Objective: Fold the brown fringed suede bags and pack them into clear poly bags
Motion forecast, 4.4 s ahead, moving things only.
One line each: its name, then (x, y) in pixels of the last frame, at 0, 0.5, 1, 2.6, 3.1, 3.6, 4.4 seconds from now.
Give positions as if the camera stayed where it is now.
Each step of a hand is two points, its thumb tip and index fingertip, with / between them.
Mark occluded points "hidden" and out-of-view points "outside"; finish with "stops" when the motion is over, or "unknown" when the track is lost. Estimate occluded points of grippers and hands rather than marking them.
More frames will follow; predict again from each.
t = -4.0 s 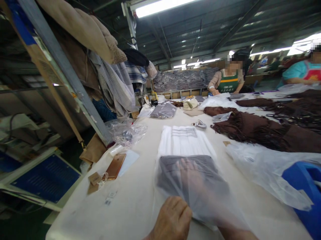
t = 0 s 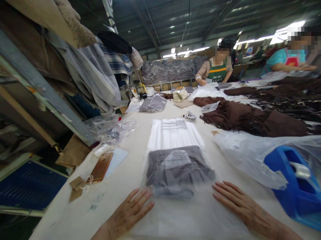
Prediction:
left hand: (137, 208)/(153, 205) (141, 212)/(147, 200) (141, 180)/(144, 183) unknown
right hand: (227, 210)/(211, 196) (231, 215)/(217, 196) (217, 180)/(211, 181) outside/(320, 200) outside/(319, 230) (213, 184)/(216, 194) (189, 186)/(188, 172)

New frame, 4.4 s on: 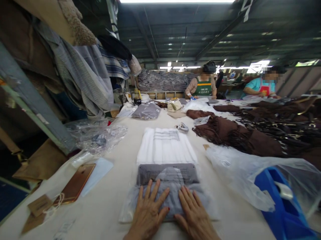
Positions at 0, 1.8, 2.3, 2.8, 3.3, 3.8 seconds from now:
clear poly bag with folded brown suede bag inside: (168, 192) hidden (168, 191) (168, 190) (169, 191) (164, 183)
right hand: (180, 208)/(180, 190) outside (182, 208)/(184, 216) (152, 184)/(151, 178) (169, 216)/(157, 206) (176, 192)/(164, 186)

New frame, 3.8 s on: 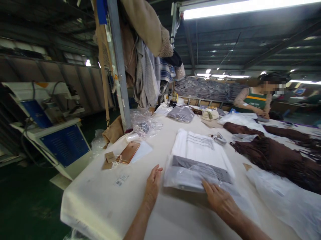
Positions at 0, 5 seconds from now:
brown fringed suede bag: (276, 157) (300, 175)
right hand: (212, 192)/(200, 181) (316, 178)/outside

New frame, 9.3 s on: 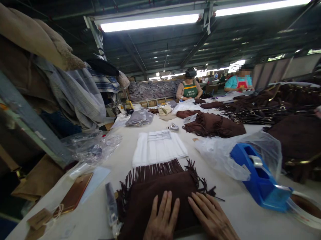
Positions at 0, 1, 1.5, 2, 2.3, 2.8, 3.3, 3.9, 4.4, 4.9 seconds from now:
brown fringed suede bag: (163, 203) (166, 201) (158, 195) (162, 202) (160, 209) (165, 210) (161, 210) (167, 204) (163, 184) (165, 196)
left hand: (172, 218)/(176, 202) (158, 211)/(172, 199) unknown
right hand: (204, 216)/(187, 202) (182, 196)/(176, 183) (181, 183)/(180, 172) (172, 188)/(170, 181) (174, 187)/(169, 182) (190, 179)/(192, 188) (187, 177)/(186, 180) (190, 178)/(187, 181) (171, 159)/(169, 158) (173, 163)/(171, 162)

